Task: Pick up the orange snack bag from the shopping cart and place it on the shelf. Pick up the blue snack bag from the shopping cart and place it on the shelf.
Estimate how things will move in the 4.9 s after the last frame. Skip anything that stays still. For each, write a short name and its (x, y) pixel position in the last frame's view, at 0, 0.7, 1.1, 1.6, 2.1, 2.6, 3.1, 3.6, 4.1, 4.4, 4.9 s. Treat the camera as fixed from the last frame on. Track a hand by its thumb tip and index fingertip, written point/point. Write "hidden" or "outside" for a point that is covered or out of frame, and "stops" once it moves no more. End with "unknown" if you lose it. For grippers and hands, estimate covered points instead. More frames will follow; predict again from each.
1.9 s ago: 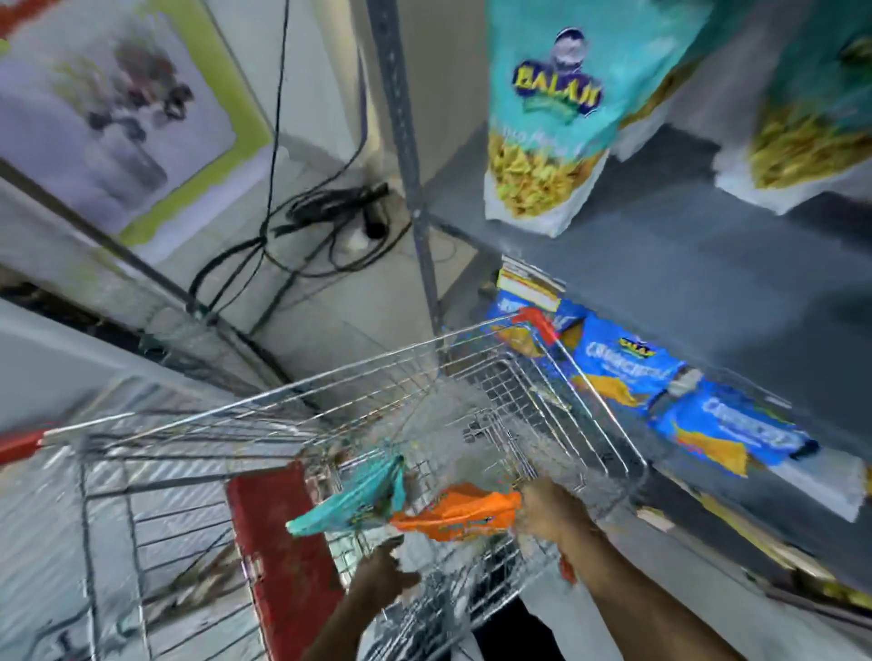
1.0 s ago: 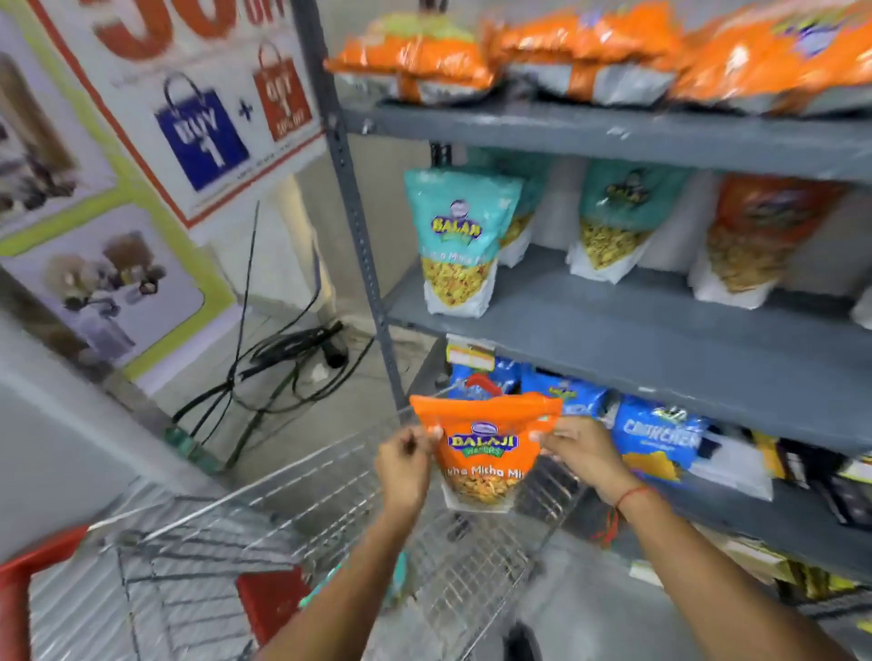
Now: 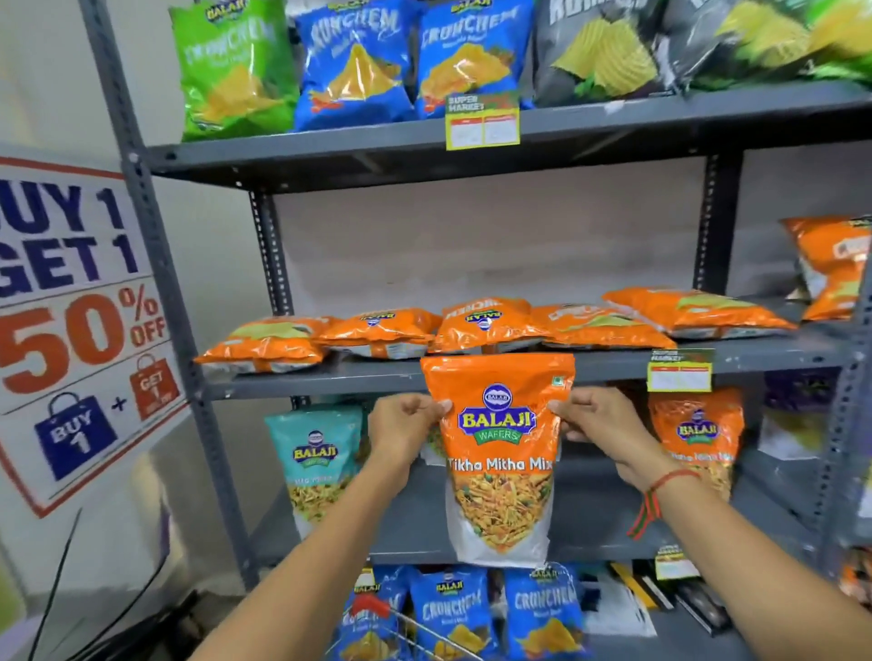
orange Balaji Tikha Mitha Mix bag: (499, 457) (566, 463) stops
teal Balaji Khatta Mitha Mix bag: outside outside outside outside outside outside outside (376, 562) (445, 461) (436, 467) (447, 454)
left hand: (449, 401)/(446, 415) (536, 435)/(535, 444) (535, 430)/(538, 439) (407, 447)/(407, 448) outside outside outside (318, 530)/(307, 566) (387, 404)/(385, 419) (388, 416)/(388, 428) (412, 430)/(408, 444)
right hand: (550, 403)/(546, 413) (599, 426)/(602, 440) (598, 427)/(599, 432) (492, 429)/(496, 422) outside outside outside (426, 513)/(431, 529) (493, 407)/(497, 422) (481, 422)/(484, 436) (478, 428)/(485, 443)

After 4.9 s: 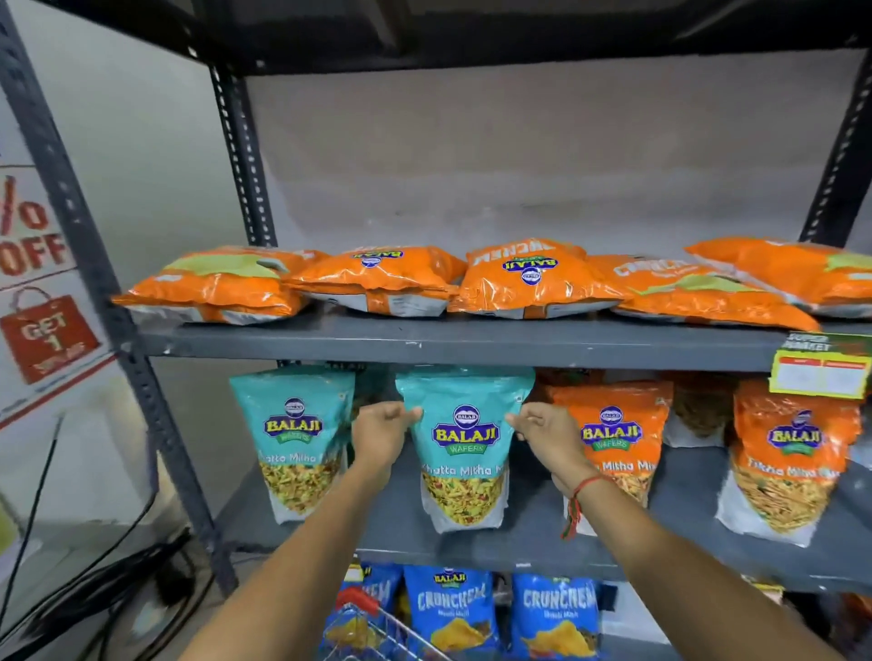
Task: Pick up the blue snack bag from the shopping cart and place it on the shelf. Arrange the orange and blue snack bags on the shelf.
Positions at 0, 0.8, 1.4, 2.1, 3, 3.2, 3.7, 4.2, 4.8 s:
orange Balaji Tikha Mitha Mix bag: (616, 450) (616, 450) (616, 450) (616, 450) (598, 450) stops
orange Balaji Tikha Mitha Mix bag: (788, 461) (788, 461) (788, 461) (788, 461) (788, 461) (788, 461) (788, 461) (759, 471) (742, 454)
left hand: (420, 411)/(414, 428) (465, 508)/(435, 481) (442, 505)/(418, 484) (594, 551)/(564, 519) (596, 514)/(573, 500) (647, 515)/(627, 502) (770, 545)/(731, 514) (753, 528)/(720, 503) (681, 581)/(639, 542)
right hand: (508, 415)/(517, 436) (482, 520)/(485, 484) (469, 523)/(486, 472) (648, 542)/(666, 512) (645, 535)/(666, 494) (705, 550)/(729, 513) (826, 562)/(854, 537) (801, 538)/(797, 506) (743, 584)/(786, 564)

